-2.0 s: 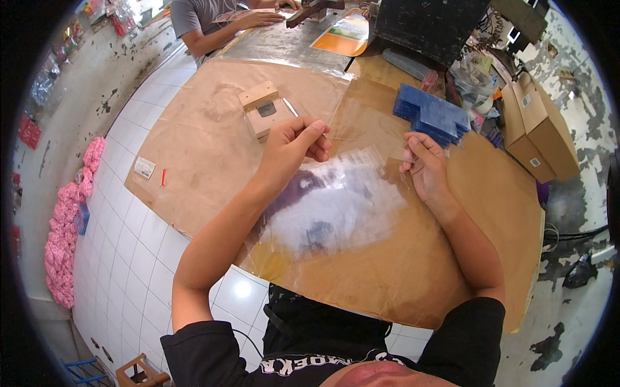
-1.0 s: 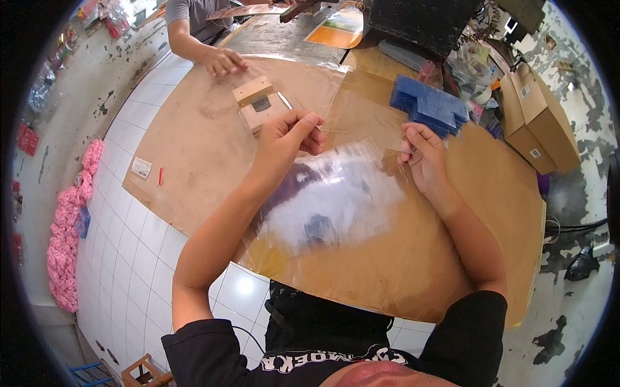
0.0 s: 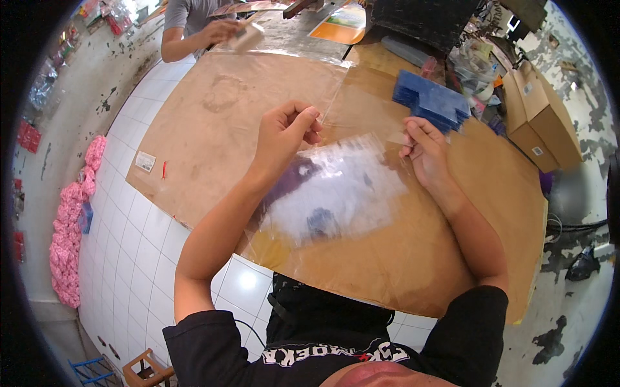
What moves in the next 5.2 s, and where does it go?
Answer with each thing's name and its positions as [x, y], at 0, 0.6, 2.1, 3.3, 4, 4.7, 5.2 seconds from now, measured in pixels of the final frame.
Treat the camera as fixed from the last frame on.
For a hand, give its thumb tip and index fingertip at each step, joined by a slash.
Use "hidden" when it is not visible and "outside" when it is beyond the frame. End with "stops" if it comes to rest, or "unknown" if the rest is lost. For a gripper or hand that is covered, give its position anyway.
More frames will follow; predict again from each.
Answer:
clear plastic sheet: [363, 134] [365, 134] [362, 141] [356, 138] [312, 131] [271, 118] [266, 113]
left hand: [312, 110]/[317, 118] [320, 111]/[321, 115] [319, 119]/[320, 125] [311, 112]/[312, 118] [261, 116]/[263, 130] [230, 118]/[233, 128] [226, 115]/[232, 126]
right hand: [413, 123]/[405, 123] [408, 124]/[402, 125] [408, 128]/[403, 133] [405, 124]/[401, 132] [357, 93]/[361, 112] [294, 82]/[302, 90] [291, 79]/[298, 90]

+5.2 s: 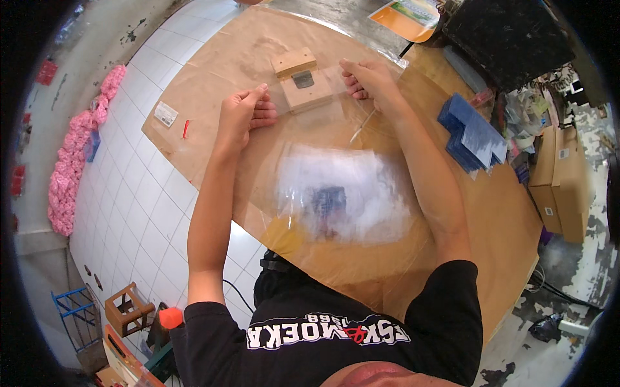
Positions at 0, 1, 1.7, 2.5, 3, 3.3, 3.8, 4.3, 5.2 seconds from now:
left hand: [265, 86]/[269, 98] [264, 86]/[266, 96] [263, 87]/[265, 96] [262, 86]/[265, 94] [260, 85]/[263, 95] [261, 88]/[264, 94] [266, 97]/[256, 89] [242, 93]/[238, 86] [349, 212]/[343, 182]
right hand: [343, 64]/[348, 77] [342, 67]/[346, 77] [342, 68]/[346, 78] [343, 66]/[346, 76] [345, 63]/[346, 75] [346, 65]/[348, 75] [345, 70]/[348, 71] [370, 138]/[374, 120] [389, 214]/[408, 185]

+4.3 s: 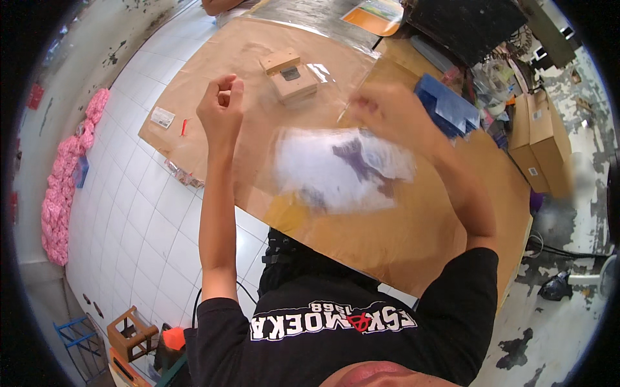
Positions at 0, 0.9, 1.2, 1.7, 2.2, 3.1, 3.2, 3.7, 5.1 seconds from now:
clear plastic sheet: hidden hidden hidden [363, 173] [372, 166] [369, 179] [372, 180] [356, 171] [378, 154]
left hand: [242, 85]/[237, 81] [345, 183]/[336, 156] [340, 177]/[340, 170] [347, 163]/[343, 151] [334, 160]/[342, 142] [363, 157]/[366, 156] [365, 160]/[370, 159] [320, 139]/[326, 141] [332, 139]/[338, 140]
right hand: [356, 113]/[358, 99] [382, 183]/[395, 155] [373, 181]/[376, 153] [380, 160]/[378, 155] [396, 144]/[391, 145] [383, 166]/[383, 147] [384, 168]/[385, 149] [461, 148]/[461, 143] [412, 140]/[408, 136]

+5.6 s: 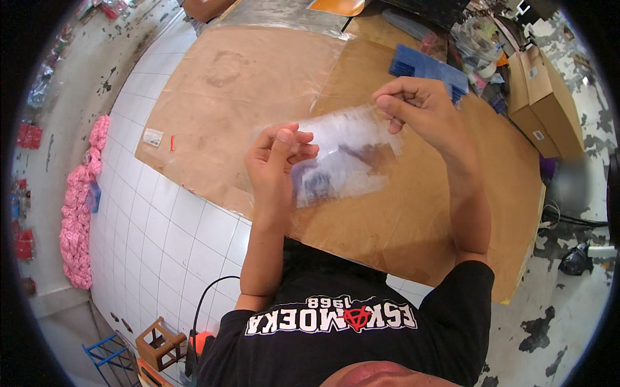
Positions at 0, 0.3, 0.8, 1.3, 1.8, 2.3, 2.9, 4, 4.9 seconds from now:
clear plastic sheet: [344, 131] [344, 133] [337, 131] [334, 126] [328, 132] [332, 139] [289, 85] [286, 79] [286, 78]
left hand: [290, 130]/[297, 127] [307, 138]/[298, 131] [294, 134]/[286, 131] [286, 132]/[280, 130] [290, 125]/[273, 111] [294, 143]/[295, 146] [257, 79]/[256, 89] [252, 74]/[254, 84] [251, 75]/[253, 84]
right hand: [380, 99]/[377, 102] [370, 102]/[364, 98] [370, 108]/[370, 97] [379, 89]/[373, 95] [374, 105]/[369, 107] [364, 117]/[360, 120] [316, 60]/[323, 70] [311, 56]/[317, 65] [315, 56]/[319, 64]

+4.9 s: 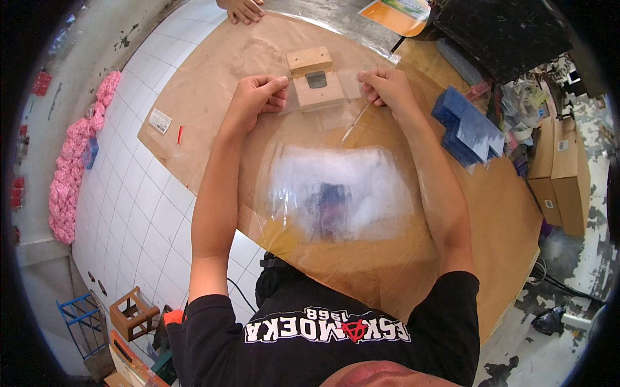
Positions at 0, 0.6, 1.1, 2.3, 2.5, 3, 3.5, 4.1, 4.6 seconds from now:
left hand: [285, 78]/[284, 88] [283, 74]/[284, 84] [283, 76]/[284, 84] [283, 80]/[285, 83] [283, 80]/[285, 82] [279, 75]/[283, 80] [236, 56]/[244, 60] [323, 115]/[320, 122] [349, 159]/[343, 156]
right hand: [360, 74]/[362, 84] [361, 71]/[363, 82] [362, 72]/[363, 83] [361, 73]/[363, 82] [363, 74]/[363, 82] [366, 72]/[366, 81] [373, 70]/[374, 69] [367, 207]/[362, 165] [370, 206]/[366, 176]

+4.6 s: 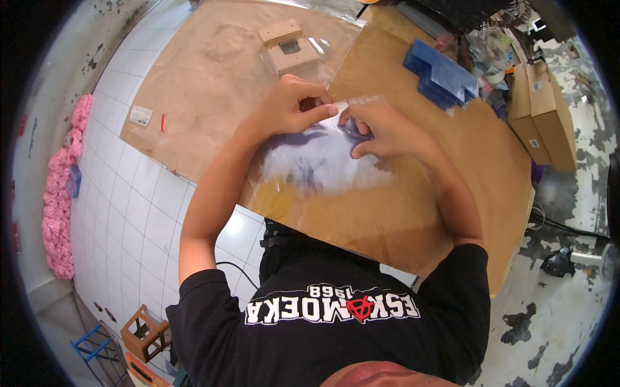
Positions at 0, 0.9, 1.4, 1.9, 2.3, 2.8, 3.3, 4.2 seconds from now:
clear plastic sheet: [339, 121] [362, 100] [356, 94] [353, 97] [352, 86] [349, 84] [358, 92] [363, 95]
left hand: [332, 109]/[325, 109] [322, 78]/[323, 79] [316, 73]/[316, 75] [316, 72]/[318, 73] [306, 63]/[310, 65] [303, 63]/[307, 64] [313, 71]/[316, 72] [322, 79]/[323, 85]
right hand: [359, 156]/[350, 127] [402, 81]/[397, 85] [401, 74]/[395, 77] [378, 87]/[386, 61] [431, 60]/[429, 57] [427, 61]/[424, 71] [402, 74]/[394, 74] [407, 72]/[399, 72]

